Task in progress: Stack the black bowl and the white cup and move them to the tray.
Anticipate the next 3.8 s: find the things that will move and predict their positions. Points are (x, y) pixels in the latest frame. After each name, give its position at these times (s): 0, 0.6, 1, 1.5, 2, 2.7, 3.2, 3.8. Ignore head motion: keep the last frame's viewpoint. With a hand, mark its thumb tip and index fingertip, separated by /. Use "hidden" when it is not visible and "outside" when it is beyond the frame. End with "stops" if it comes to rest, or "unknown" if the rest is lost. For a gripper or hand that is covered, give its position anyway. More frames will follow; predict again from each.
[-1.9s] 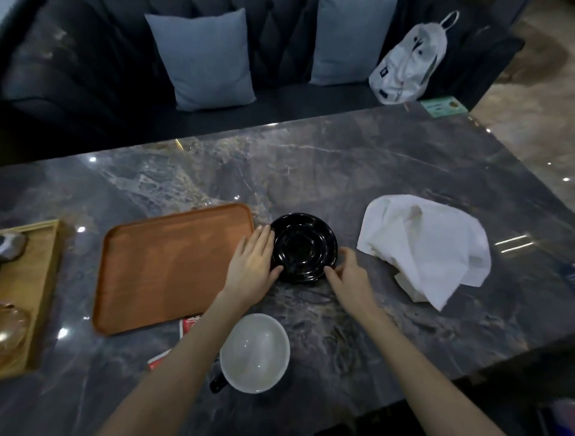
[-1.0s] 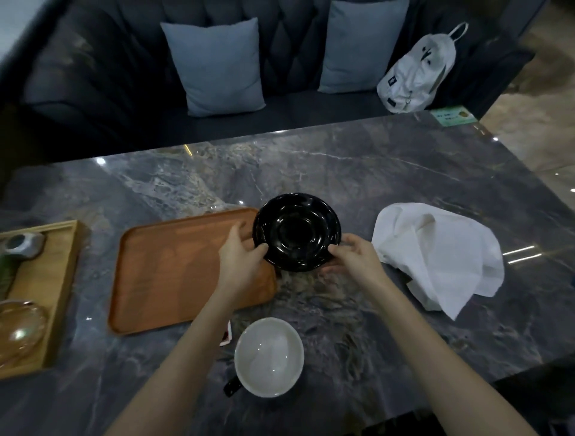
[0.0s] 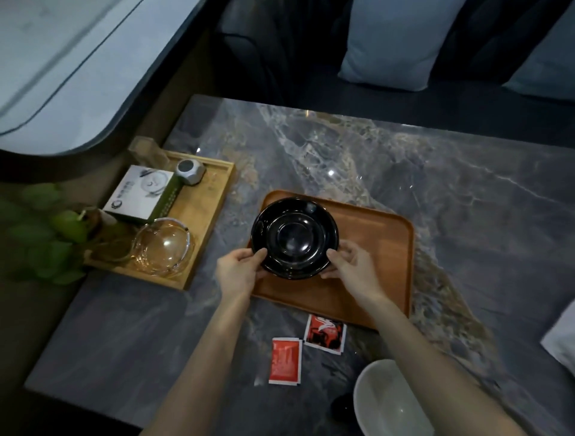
black cup with white interior: (388, 405) (388, 405) (388, 405) (388, 405) (391, 405) (379, 377) (321, 267) (292, 235)
left hand: (265, 251)/(255, 252) (263, 255)/(253, 256) (262, 255)/(255, 266) (303, 271)/(295, 271) outside/(360, 375) (332, 391)/(332, 377) (279, 288)/(279, 268) (256, 252)/(256, 238)
right hand: (327, 251)/(329, 241) (325, 253)/(326, 250) (325, 252)/(324, 258) (391, 295)/(395, 297) (416, 402)/(405, 363) (414, 379)/(393, 359) (352, 262)/(345, 243) (316, 228)/(311, 220)

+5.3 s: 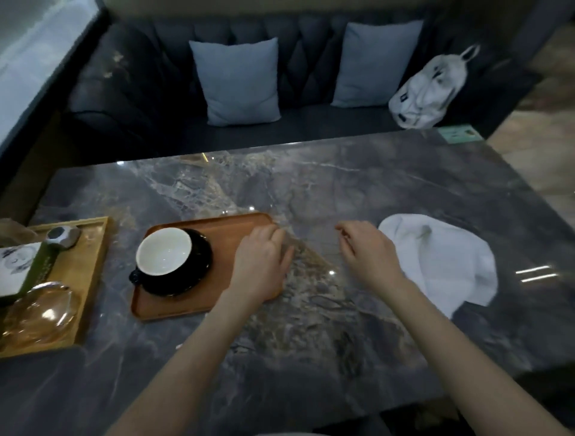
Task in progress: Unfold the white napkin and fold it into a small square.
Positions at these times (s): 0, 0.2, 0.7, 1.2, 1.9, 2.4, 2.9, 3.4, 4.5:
white cloth napkin: (442, 259) (442, 259) (423, 256) (378, 267) (340, 254) (331, 193) (407, 211) (350, 307) (359, 298)
left hand: (291, 251)/(281, 246) (346, 271)/(337, 249) (393, 280)/(380, 252) (339, 200)/(341, 187) (314, 176)/(321, 186) (345, 141)/(345, 147) (420, 123)/(421, 130) (333, 239)/(333, 236) (365, 245)/(353, 231)
right hand: (343, 236)/(339, 228) (388, 270)/(397, 245) (417, 269)/(413, 272) (362, 203)/(352, 197) (342, 218)/(342, 206) (397, 133)/(391, 141) (528, 97)/(511, 103) (373, 217)/(372, 220) (358, 204)/(369, 210)

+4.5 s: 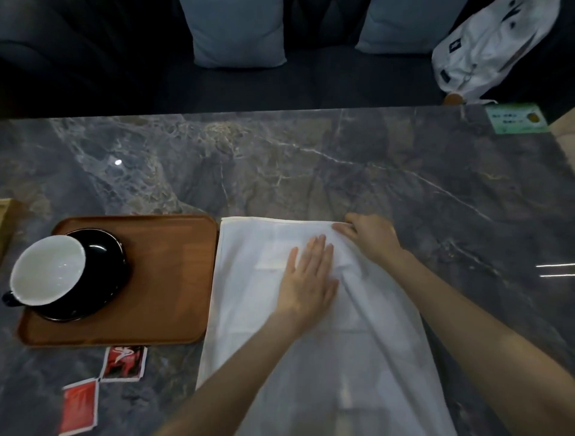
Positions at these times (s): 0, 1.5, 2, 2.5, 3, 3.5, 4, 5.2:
white cloth napkin: (319, 333) (343, 331) (336, 329) (342, 327) (338, 327) (343, 326) (344, 318) (351, 375)
left hand: (330, 281)/(322, 254) (345, 279)/(330, 251) (346, 280)/(332, 249) (344, 318)/(335, 282) (320, 347)/(307, 311) (349, 273)/(336, 246) (343, 259)/(340, 244) (267, 313)/(273, 309)
right hand: (334, 220)/(351, 227) (391, 244)/(415, 224) (384, 282)/(392, 259) (377, 296)/(387, 265) (376, 294)/(385, 265) (346, 218)/(337, 206) (343, 215)/(338, 211) (438, 317)/(428, 309)

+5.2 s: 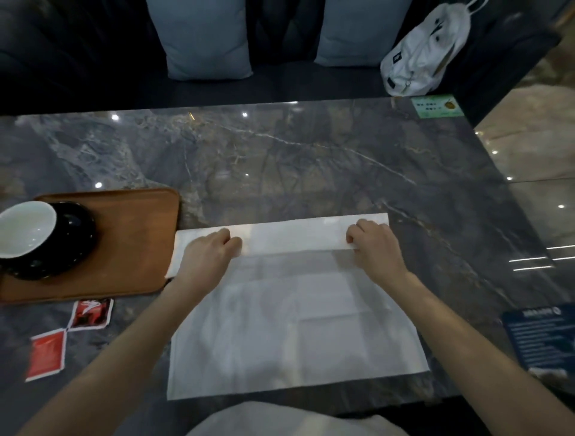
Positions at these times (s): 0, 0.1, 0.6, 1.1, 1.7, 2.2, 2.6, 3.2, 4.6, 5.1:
white cloth napkin: (292, 301) (292, 304) (294, 324) (295, 332) (291, 317) (291, 281) (293, 280) (294, 285) stops
left hand: (220, 256)/(226, 254) (219, 274)/(230, 268) (231, 366)/(239, 362) (233, 383)/(236, 390) (231, 366)/(237, 365) (224, 332)/(236, 320) (282, 328)/(284, 320) (290, 335)/(293, 325) (311, 325)/(305, 296) (235, 331)/(224, 299)
right hand: (368, 255)/(357, 247) (372, 278)/(361, 267) (380, 341)/(373, 342) (393, 354)/(385, 369) (393, 351)/(381, 354) (383, 309)/(371, 300) (326, 314)/(321, 309) (324, 324)/(326, 331) (319, 309)/(318, 280) (316, 314)/(320, 283)

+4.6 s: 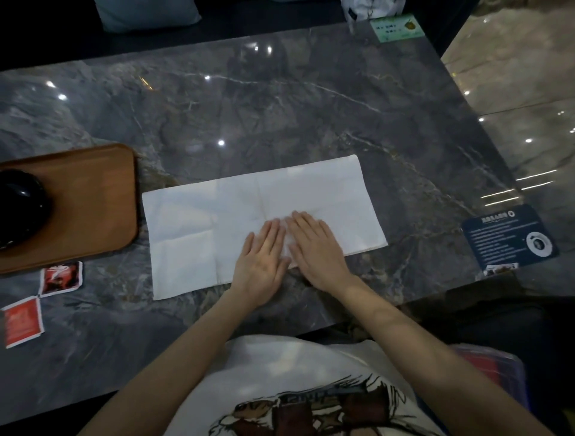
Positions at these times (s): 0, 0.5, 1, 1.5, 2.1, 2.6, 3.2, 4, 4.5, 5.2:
white cloth napkin: (262, 225) (262, 225) (262, 225) (262, 225) (262, 225) (262, 225) (259, 227) (251, 223) (219, 218) (196, 234)
left hand: (286, 257)/(279, 233) (211, 271)/(198, 246) (237, 211)/(229, 188) (194, 202)/(172, 189) (219, 201)/(211, 182) (264, 211)/(256, 187) (276, 217)/(269, 193) (270, 214)/(262, 192) (245, 214)/(238, 186) (169, 262)/(172, 255)
right hand: (291, 240)/(289, 215) (290, 246)/(292, 218) (244, 207)/(243, 187) (239, 203)/(243, 179) (303, 191)/(320, 164) (292, 214)/(299, 191) (351, 207)/(370, 190) (333, 175)/(330, 169) (230, 194)/(237, 178) (149, 189)/(154, 191)

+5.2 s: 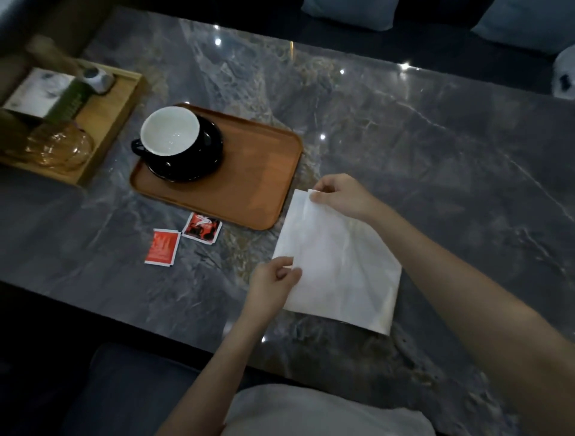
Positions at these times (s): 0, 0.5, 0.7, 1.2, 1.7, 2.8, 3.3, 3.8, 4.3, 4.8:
white cloth napkin: (337, 262) (332, 254) (332, 254) (336, 254) (336, 254) (336, 254) (332, 254) (332, 255) (340, 262) (329, 283)
left hand: (297, 270)/(300, 264) (267, 266)/(266, 270) (267, 266)/(265, 272) (296, 257)/(294, 236) (306, 257)/(299, 230) (311, 247)/(303, 243) (313, 196)/(321, 190) (314, 202)/(315, 195) (317, 215)/(305, 209) (280, 276)/(296, 265)
right hand: (310, 194)/(313, 197) (300, 188)/(300, 189) (299, 188)/(300, 189) (312, 216)/(310, 204) (351, 236)/(373, 214) (389, 258)/(388, 248) (391, 221)/(391, 208) (388, 223)/(389, 221) (403, 233)/(406, 232) (390, 328)/(377, 292)

